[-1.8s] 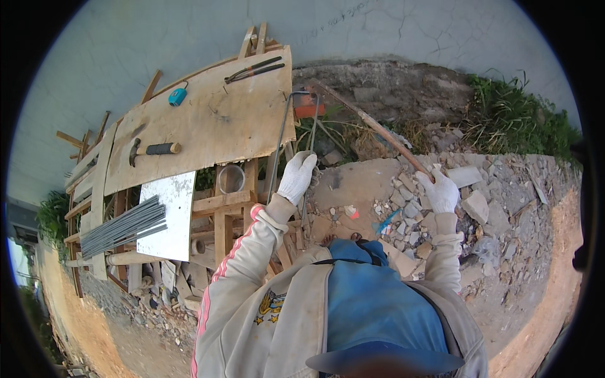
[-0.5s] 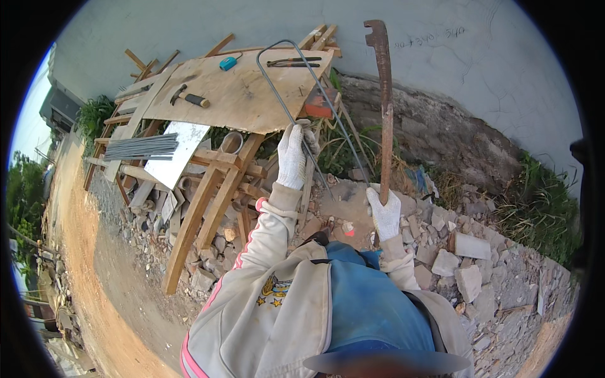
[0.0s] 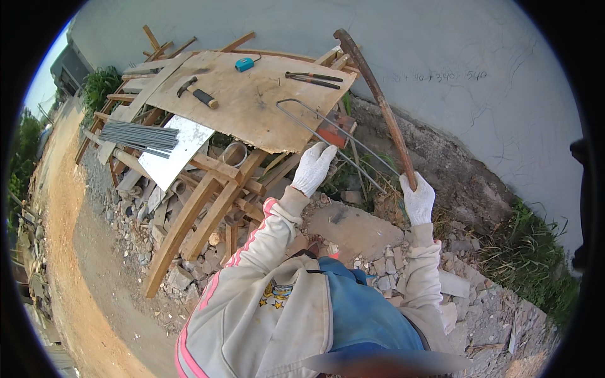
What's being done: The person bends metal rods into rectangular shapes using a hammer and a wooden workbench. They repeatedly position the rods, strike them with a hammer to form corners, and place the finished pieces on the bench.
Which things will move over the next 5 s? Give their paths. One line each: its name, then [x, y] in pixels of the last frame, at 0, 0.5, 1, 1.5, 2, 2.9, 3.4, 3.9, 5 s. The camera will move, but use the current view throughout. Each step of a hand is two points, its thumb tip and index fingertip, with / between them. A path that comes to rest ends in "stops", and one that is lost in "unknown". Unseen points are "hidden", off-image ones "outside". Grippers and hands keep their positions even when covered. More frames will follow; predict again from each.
bent gray metal rod: [326, 121] [311, 106] [315, 113] [318, 117] [314, 120] [312, 118] [312, 118] [312, 117] [321, 111]
rusty rebar bending bar: [385, 107] [354, 98] [341, 95] [409, 118] [392, 152] [394, 140] [393, 141] [387, 145] [397, 173]
left hand: [334, 146]/[332, 153] [309, 123]/[304, 125] [309, 108]/[288, 98] [310, 110]/[284, 94] [306, 110]/[280, 92] [304, 111]/[280, 91] [303, 109]/[280, 90] [304, 108]/[279, 90] [313, 105]/[285, 88]
right hand: [402, 176]/[407, 179] [377, 150]/[383, 152] [366, 148]/[372, 149] [416, 173]/[421, 179] [442, 170]/[452, 169] [433, 132]/[437, 129] [431, 137]/[434, 133] [430, 140]/[436, 138] [432, 216]/[441, 221]

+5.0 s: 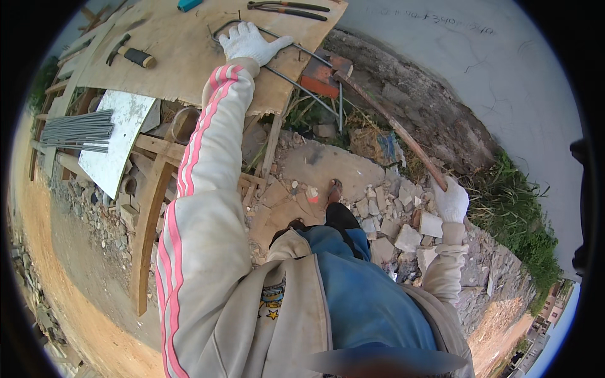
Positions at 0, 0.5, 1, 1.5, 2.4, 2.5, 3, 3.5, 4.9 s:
rusty rebar bending bar: [395, 126] [397, 145] [392, 135] [390, 135] [399, 138] [399, 138] [396, 148] [386, 165] [417, 112]
right hand: [434, 180]/[443, 186] [421, 203]/[432, 214] [421, 192]/[431, 201] [420, 193]/[428, 202] [424, 198]/[433, 201] [424, 199]/[435, 201] [415, 206]/[427, 212] [388, 220]/[402, 233] [381, 179]/[383, 186]

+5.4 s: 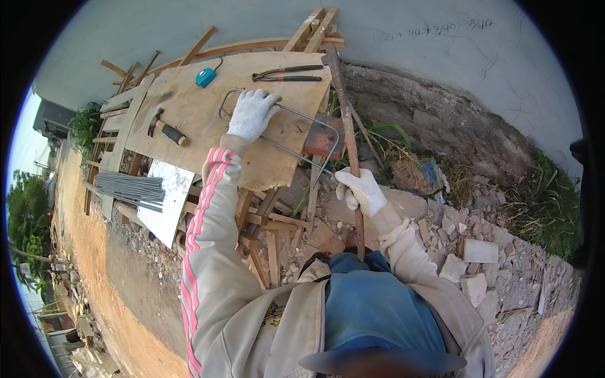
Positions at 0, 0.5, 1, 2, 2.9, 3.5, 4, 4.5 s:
rusty rebar bending bar: [351, 146] [365, 101] [357, 104] [416, 140] [404, 125] stops
left hand: [276, 107]/[274, 99] [261, 132]/[258, 123] [276, 139]/[264, 125] [304, 118]/[263, 104] [298, 117]/[259, 103] stops
right hand: [339, 171]/[339, 177] [352, 137]/[354, 136] [351, 147]/[352, 147] [415, 185]/[423, 186] [432, 125]/[442, 117] stops

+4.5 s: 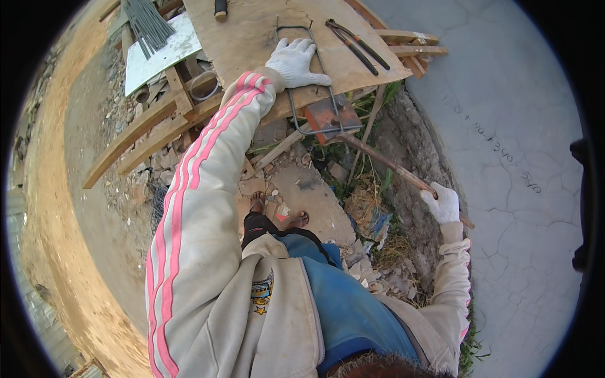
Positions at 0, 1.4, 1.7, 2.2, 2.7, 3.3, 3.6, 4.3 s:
bent gray metal rod: [327, 79] [336, 81] [340, 85] [342, 87] [341, 86] [345, 85] stops
rusty rebar bending bar: [398, 170] [348, 219] [328, 230] [331, 237] [321, 238] [250, 217] [239, 198] [216, 164]
left hand: [328, 83]/[312, 43] [340, 85]/[320, 47] [342, 87]/[324, 49] [341, 83]/[323, 46] [342, 84]/[325, 50] [345, 86]/[329, 54] stops
right hand: [420, 193]/[435, 198] [334, 251]/[339, 269] [310, 259]/[315, 271] [302, 329]/[301, 325] [280, 330]/[270, 332] [186, 283]/[180, 277] [168, 256]/[162, 250] [143, 186]/[136, 197]

